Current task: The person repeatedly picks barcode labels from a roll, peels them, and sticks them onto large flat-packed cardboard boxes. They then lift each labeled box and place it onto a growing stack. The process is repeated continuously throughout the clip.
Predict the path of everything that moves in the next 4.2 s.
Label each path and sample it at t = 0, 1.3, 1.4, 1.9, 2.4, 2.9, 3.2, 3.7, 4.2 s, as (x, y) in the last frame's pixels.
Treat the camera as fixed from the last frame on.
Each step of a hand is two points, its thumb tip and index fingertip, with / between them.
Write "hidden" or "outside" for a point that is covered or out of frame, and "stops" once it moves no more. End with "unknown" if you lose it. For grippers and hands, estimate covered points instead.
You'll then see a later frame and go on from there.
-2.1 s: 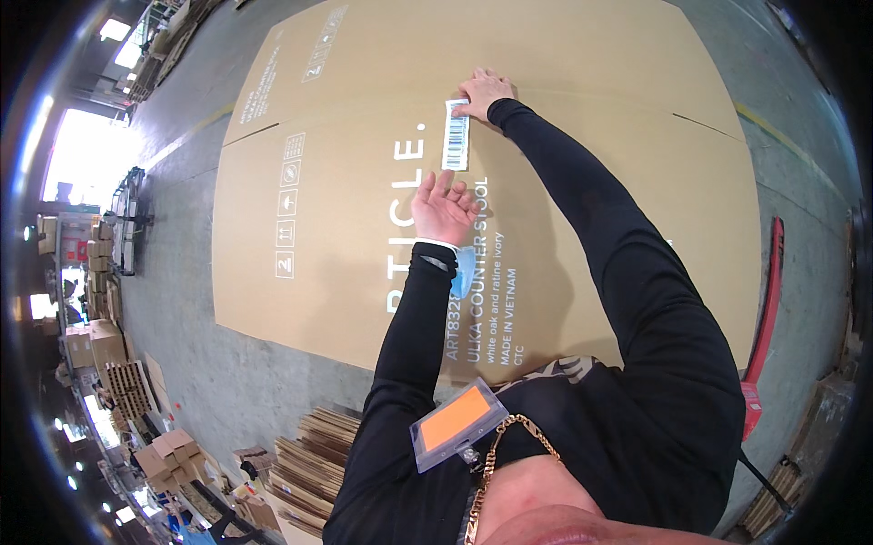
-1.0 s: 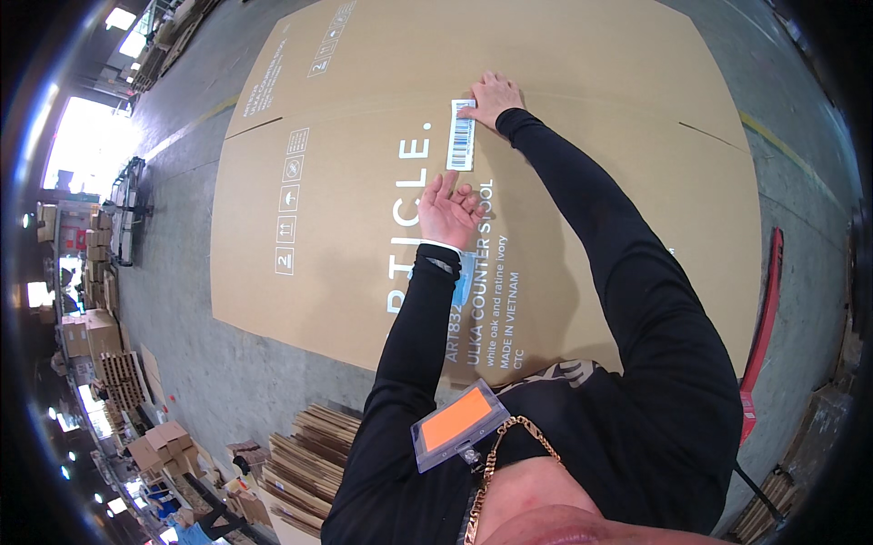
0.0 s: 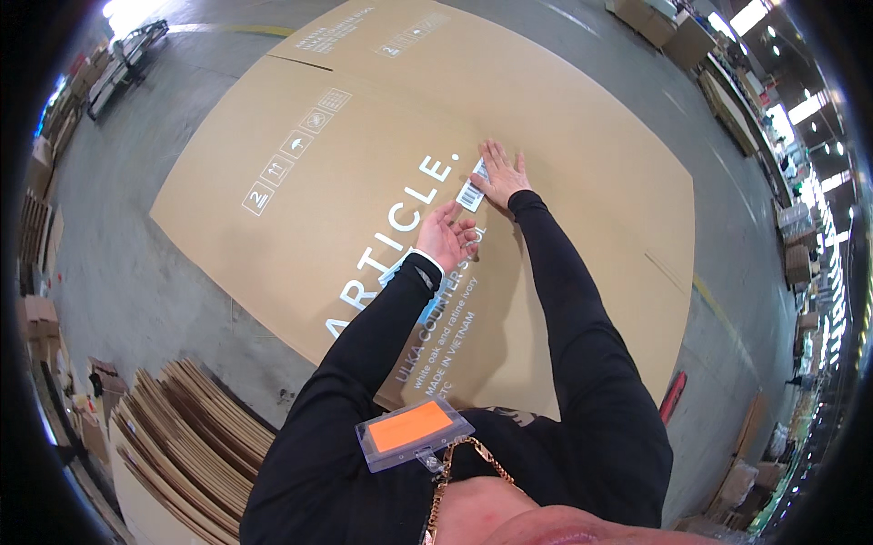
white barcode label: hidden hidden hidden hidden hidden (518, 483) (520, 484) (481, 531) outside
left hand: (451, 202)/(466, 206) (509, 470)/(510, 458) (510, 461)/(512, 447) (511, 455)/(504, 456) (507, 458)/(505, 457) (508, 461)/(505, 461) (507, 459)/(504, 459) (494, 464)/(491, 454) (462, 444)/(469, 420)
right hand: (468, 175)/(485, 141) (482, 488)/(483, 488) (491, 485)/(492, 483) (516, 482)/(519, 480) (511, 483)/(512, 478) (510, 485)/(511, 483) (507, 491)/(508, 489) (494, 523)/(490, 523) (634, 529)/(651, 532)

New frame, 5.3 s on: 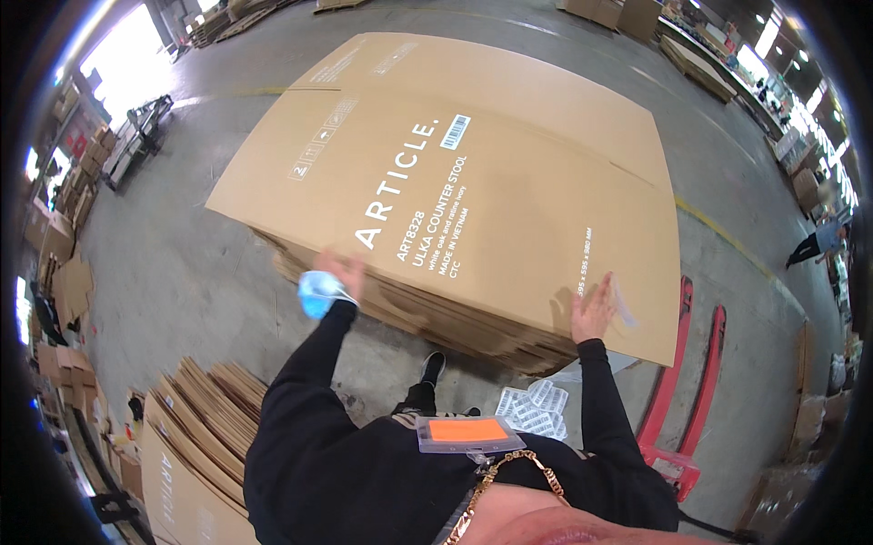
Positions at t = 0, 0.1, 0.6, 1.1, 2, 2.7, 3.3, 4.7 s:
white barcode label: (456, 132) (452, 128) (453, 136) (512, 164) (564, 149) stops
white barcode label: (622, 302) (603, 308) (555, 281) (599, 243) (519, 228) (271, 280) (257, 194) (283, 92)
large flat-packed cardboard box: (464, 163) (460, 162) (474, 177) (476, 208) (473, 183) (470, 172) stops
left hand: (360, 255)/(325, 243) (311, 240)/(294, 256) (297, 218)/(315, 227) (446, 387)/(458, 389) (324, 302)/(325, 317) (253, 221)/(260, 211) (257, 222)/(264, 215) (281, 119)/(281, 127)
right hand: (572, 294)/(608, 272) (550, 294)/(586, 271) (511, 291)/(546, 262) (553, 250)/(598, 220) (466, 250)/(505, 198) (306, 224)/(290, 256) (259, 165)/(258, 180) (281, 75)/(287, 74)

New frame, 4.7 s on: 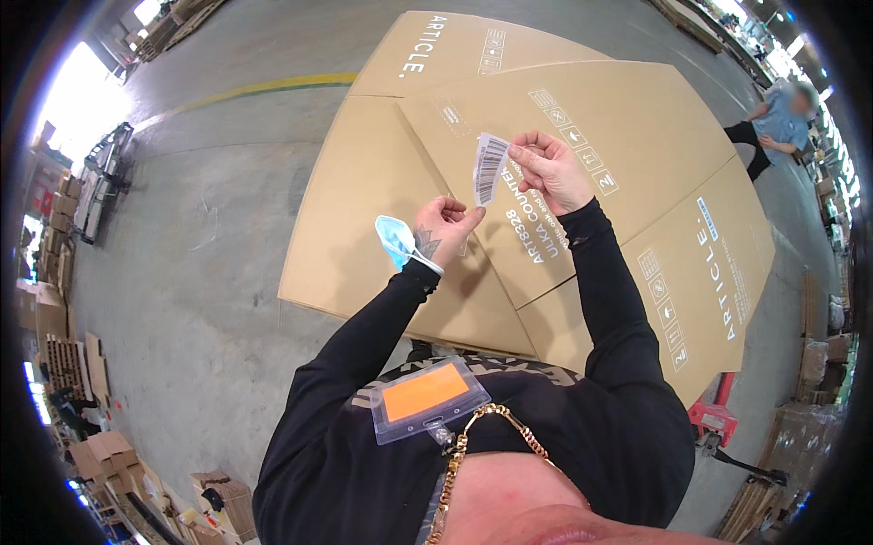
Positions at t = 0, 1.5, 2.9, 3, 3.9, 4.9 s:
white barcode label: (488, 168) (488, 137) (425, 136) (425, 134) (451, 124) (452, 126)
left hand: (480, 211)/(462, 213) (447, 157)/(445, 161) (416, 109)/(413, 111) (412, 106)/(409, 108) (441, 97)/(440, 96) (442, 100)/(441, 96)
right hand: (513, 150)/(514, 146) (531, 122)/(530, 125) (468, 156)/(473, 159) (461, 155)/(465, 159) (470, 144)/(472, 147) (469, 143)/(473, 147)

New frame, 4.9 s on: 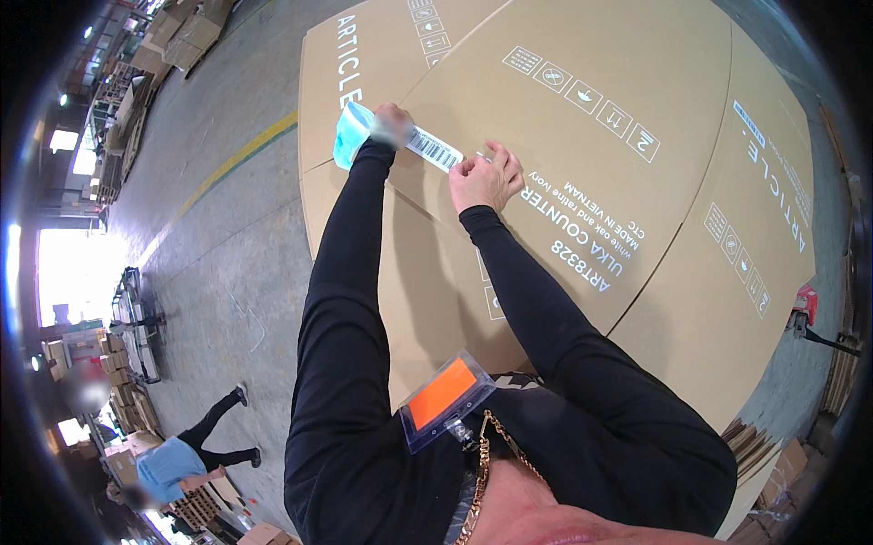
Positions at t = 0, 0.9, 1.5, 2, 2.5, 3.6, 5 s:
white barcode label: (432, 149) (414, 152) (401, 115) (409, 140) (419, 143) (426, 145) (431, 148)
left hand: (404, 119)/(400, 115) (394, 123)/(391, 119) (356, 95)/(353, 92) (360, 112)/(358, 107) (394, 111)/(384, 110) (411, 117)/(404, 114) (422, 133)/(395, 100)
right hand: (464, 167)/(469, 167) (465, 165)/(472, 168) (463, 173)/(474, 151) (464, 142)/(462, 149) (465, 150)/(474, 154) (464, 155)/(473, 159) (460, 155)/(485, 141)

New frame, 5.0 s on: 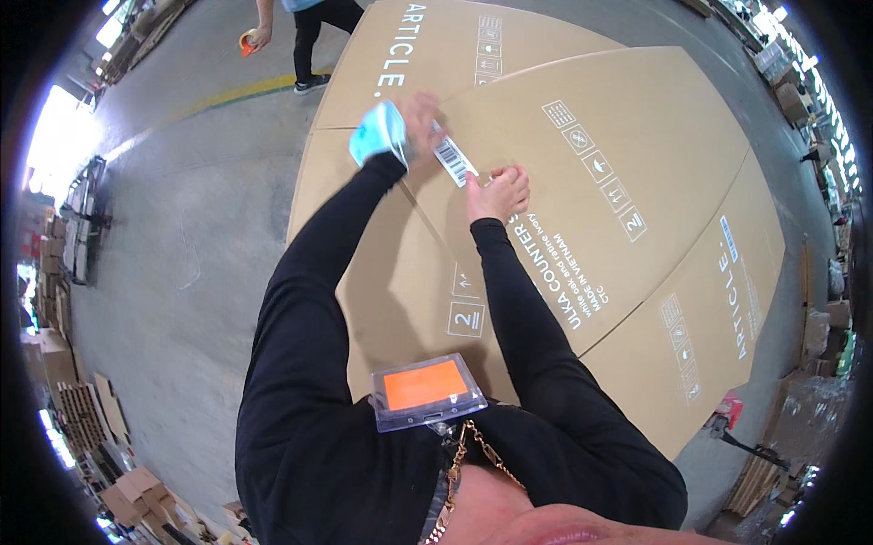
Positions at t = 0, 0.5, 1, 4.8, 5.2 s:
white barcode label: (453, 158) (452, 158) (470, 151) hidden hidden
large flat-packed cardboard box: (630, 232) (630, 232) (630, 232) (601, 224) (628, 264)
left hand: (443, 141)/(432, 100) (442, 146)/(432, 107) (510, 348)/(524, 315) (109, 380)/(96, 346) (296, 195)/(264, 223)
right hand: (469, 174)/(497, 171) (485, 193)/(507, 178) (551, 179)/(540, 170) unknown

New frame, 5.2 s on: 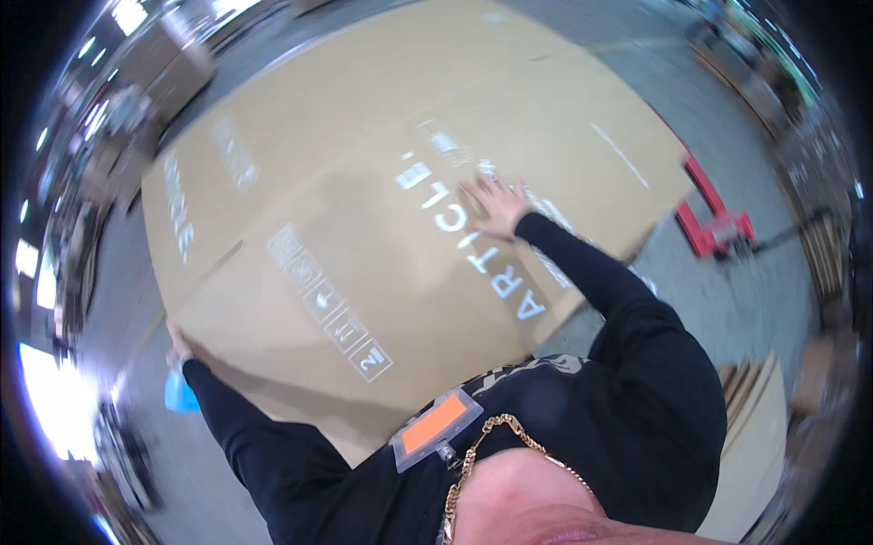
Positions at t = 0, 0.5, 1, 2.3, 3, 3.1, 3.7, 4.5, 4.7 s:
white barcode label: hidden hidden hidden hidden (687, 300) (692, 288) (556, 304) (631, 244) (605, 224)
large flat-packed cardboard box: (409, 211) (474, 198) (541, 165) stops
glossy sheet of barcode labels: hidden (671, 243) (671, 243) (638, 249) (670, 240) (670, 240) (670, 240) hidden hidden
left hand: (171, 319)/(174, 346) (542, 246)/(537, 214) (655, 308)/(656, 301) (640, 271)/(635, 276) (670, 300)/(664, 301) (682, 294)/(676, 296) (575, 313)/(567, 309) (577, 301)/(564, 295) (594, 264)/(578, 261)
right hand: (464, 225)/(461, 181) (554, 291)/(576, 264) (663, 289)/(661, 288) (641, 280)/(640, 280) (690, 305)/(693, 308) (693, 295)/(701, 298) (618, 353)/(631, 343) (642, 219)/(648, 214) (618, 189)/(623, 184)

